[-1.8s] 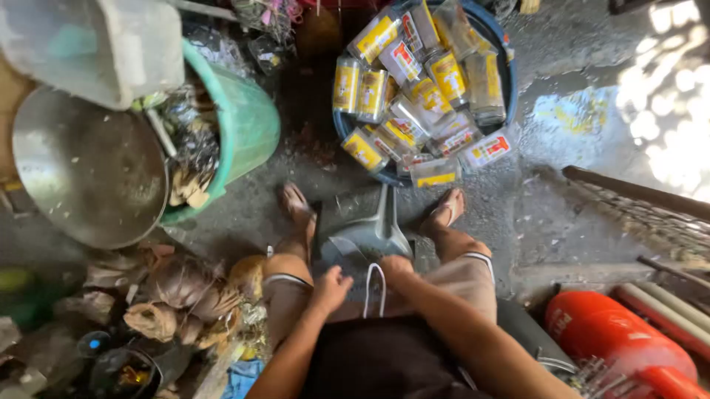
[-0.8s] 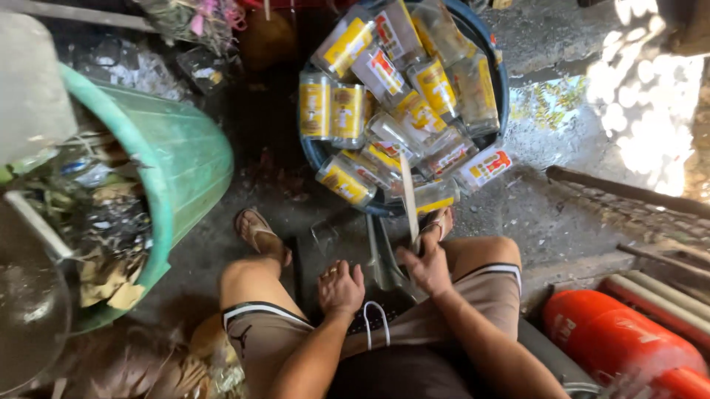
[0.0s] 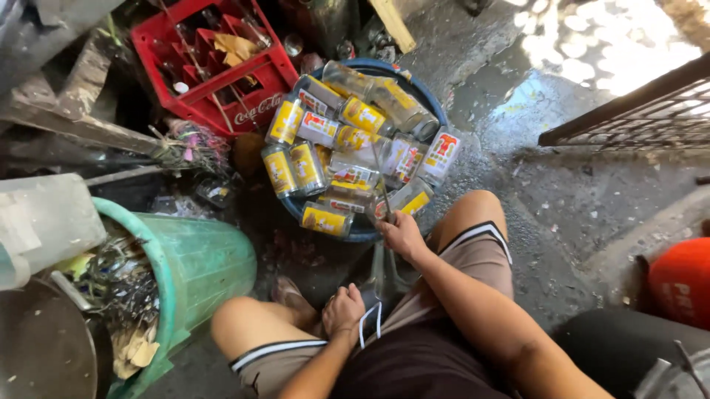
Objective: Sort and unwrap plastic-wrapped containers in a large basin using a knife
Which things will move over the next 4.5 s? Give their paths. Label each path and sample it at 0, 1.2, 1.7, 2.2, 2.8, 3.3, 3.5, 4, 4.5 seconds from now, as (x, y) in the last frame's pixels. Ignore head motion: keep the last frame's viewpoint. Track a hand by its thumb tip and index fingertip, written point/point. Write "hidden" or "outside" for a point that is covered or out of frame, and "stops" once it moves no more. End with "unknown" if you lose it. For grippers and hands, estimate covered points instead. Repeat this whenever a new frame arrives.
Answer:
large knife: (383, 188) (524, 51) (512, 55) (506, 53) (505, 57) (511, 60) stops
glass bottle with worn yellow label: (404, 109) (395, 99) (406, 101) (341, 84) (332, 94) (332, 103) stops
glass bottle with red, white and yellow label: hidden (434, 80) (434, 80) (434, 80) (434, 80) (419, 98) (421, 95) (427, 88) (430, 85)
left hand: (352, 286)/(350, 298) (422, 109)/(385, 102) (424, 106)/(383, 106) (361, 104)/(323, 91) (342, 114)/(312, 92) (435, 119)/(403, 118) (438, 120)/(401, 118) (436, 119)/(400, 120) (430, 103)/(407, 115)
right hand: (378, 224)/(387, 232) (481, 92)/(485, 96) (475, 93)/(479, 96) (471, 94)/(474, 96) (473, 96)/(477, 97) (478, 98)/(481, 100) (478, 97)/(481, 100) (479, 99)/(481, 100) (482, 94)/(485, 96)

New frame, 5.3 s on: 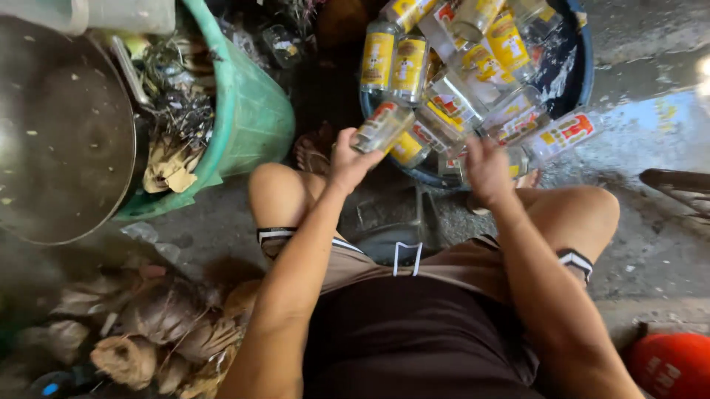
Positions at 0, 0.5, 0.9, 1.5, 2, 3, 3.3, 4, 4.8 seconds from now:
large knife: (464, 120) (427, 140) (412, 141) (372, 150) (417, 143) (385, 134) (432, 130) (423, 136) (447, 122)
glass bottle with red, white and yellow label: (382, 127) (383, 135) (383, 129) (391, 137) (386, 130) (402, 139) (403, 145) (397, 143) (403, 140)
left hand: (385, 150)/(361, 128) (386, 162)/(367, 134) (388, 163)/(370, 136) (394, 160)/(388, 141) (389, 162)/(368, 132) (391, 170)/(385, 138) (391, 174)/(387, 139) (393, 171)/(376, 139) (411, 168)/(379, 124)
right hand: (468, 140)/(472, 154) (431, 181)/(439, 170) (416, 180)/(427, 183) (397, 181)/(416, 186) (422, 175)/(425, 167) (409, 168)/(426, 177) (441, 163)/(436, 154) (426, 164)/(442, 178) (455, 148)/(452, 167)

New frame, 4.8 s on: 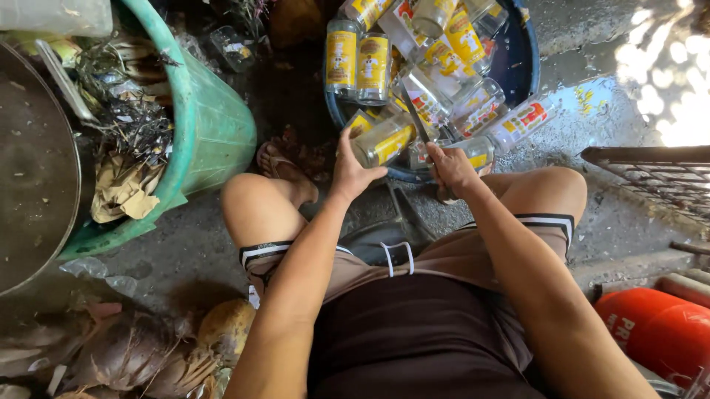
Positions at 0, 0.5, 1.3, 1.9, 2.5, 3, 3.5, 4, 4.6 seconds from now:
large knife: (417, 119) (359, 143) (403, 131) (369, 146) (410, 127) (411, 134) (418, 124) (405, 138) (400, 140)
left hand: (388, 167)/(351, 126) (378, 168)/(360, 133) stops
right hand: (427, 143)/(426, 163) (389, 172)/(401, 182) (410, 153)/(414, 162) (395, 179)/(406, 178) (420, 159)/(422, 155) (415, 151)/(424, 166) (421, 137)/(434, 155) (413, 167)/(422, 172) (408, 167)/(407, 160)

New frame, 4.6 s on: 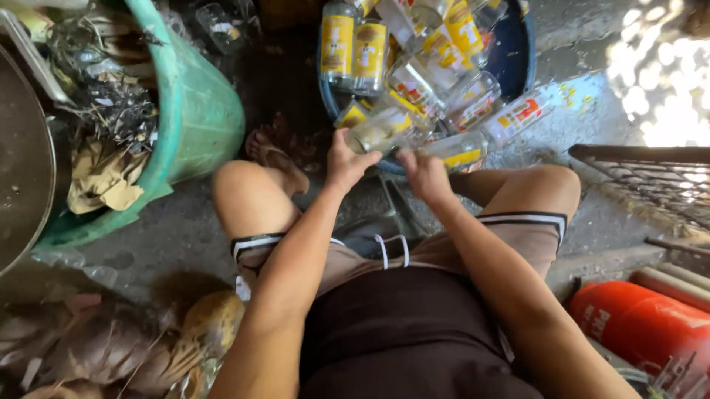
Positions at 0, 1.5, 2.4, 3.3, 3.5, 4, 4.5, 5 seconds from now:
large knife: (394, 135) (425, 70) (665, 46) (648, 50) (660, 53) (648, 51) (641, 56) (557, 58)
glass bottle with red, white and yellow label: (378, 131) (378, 136) (509, 54) (504, 58) (503, 51) stops
glass bottle with red, white and yellow label: (515, 119) (515, 119) (515, 119) (515, 119) (515, 119) (508, 124) (508, 104) (366, 126)
left hand: (377, 152)/(351, 130) (385, 160)/(356, 128) (525, 42)/(496, 16) (530, 35)/(499, 10) (524, 115)/(523, 75) (505, 152)/(512, 101) (509, 116)/(509, 101) (376, 154)/(348, 117)
right hand: (402, 163)/(401, 155) (446, 125)/(451, 138) (650, 67)/(615, 75) (639, 65)/(610, 74) (652, 64)/(619, 73) (639, 65)/(610, 74) (639, 60)/(609, 74) (549, 81)/(529, 106)

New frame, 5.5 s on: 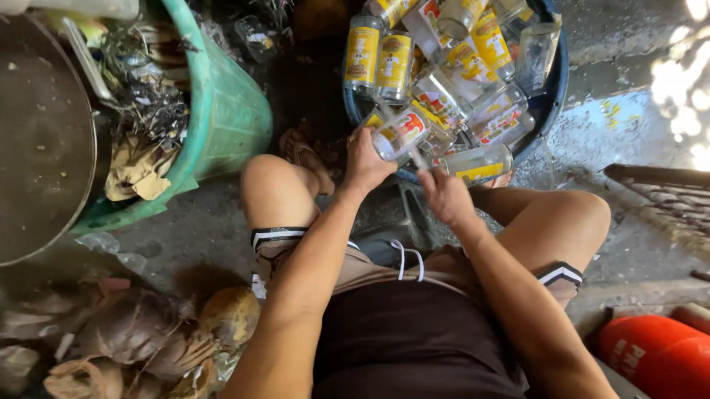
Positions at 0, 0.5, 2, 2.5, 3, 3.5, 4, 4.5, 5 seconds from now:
large knife: (402, 135) (427, 139) (661, 80) (674, 95) (664, 99) (658, 94) (653, 93) (650, 91) (616, 88)
glass bottle with red, white and yellow label: (401, 133) (397, 133) (412, 62) (418, 64) stops
glass bottle with red, white and yellow label: (498, 115) (498, 115) (498, 115) (503, 129) (483, 136) (485, 134) (493, 126) (485, 127) (521, 107)
left hand: (391, 161)/(374, 129) (391, 160)/(372, 134) (414, 89)/(380, 57) (531, 101)/(529, 95) (502, 125)/(502, 109) (510, 133)/(514, 79) (508, 136)/(525, 105) (499, 156)/(524, 109) (539, 129)/(554, 76)
right hand: (419, 173)/(428, 181) (433, 172)/(432, 155) (667, 83)/(623, 94) (666, 86)/(647, 107) (657, 89)/(641, 114) (651, 83)/(635, 108) (645, 81)/(633, 107) (640, 79)/(629, 105) (583, 99)/(594, 107)

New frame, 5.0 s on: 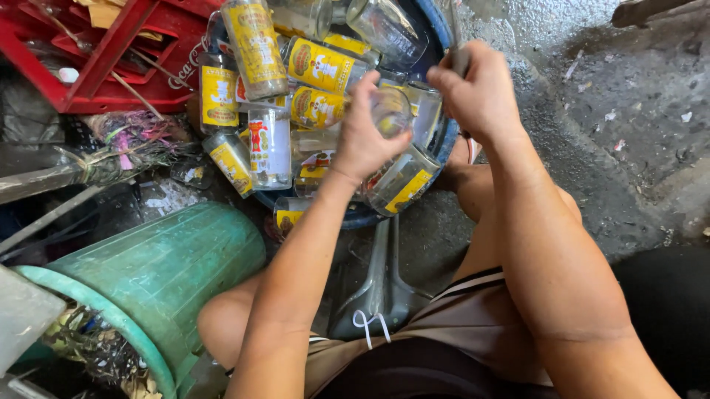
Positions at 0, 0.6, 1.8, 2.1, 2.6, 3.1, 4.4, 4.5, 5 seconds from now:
large knife: (456, 33) (422, 31) (292, 248) (288, 248) (293, 248) (309, 220) (320, 218) (290, 257) (298, 251)
glass bottle with red, white and yellow label: (387, 111) (368, 85) (286, 242) (288, 245) (289, 238) (288, 257) (296, 253) (295, 247) (295, 242)
left hand: (411, 134)/(379, 73) (411, 114)/(360, 89) (310, 257)/(282, 235) (311, 257)/(287, 239) (310, 251)/(292, 234) (307, 270)/(283, 247) (321, 269)/(284, 246) (314, 267)/(289, 248) (317, 263)/(296, 245)
right hand: (429, 73)/(447, 74) (391, 101)/(412, 106) (326, 275)/(352, 266) (327, 274)/(346, 258) (333, 271)/(344, 256) (333, 254)/(353, 244) (325, 241)/(352, 239) (334, 278)/(343, 266) (339, 272)/(355, 261)

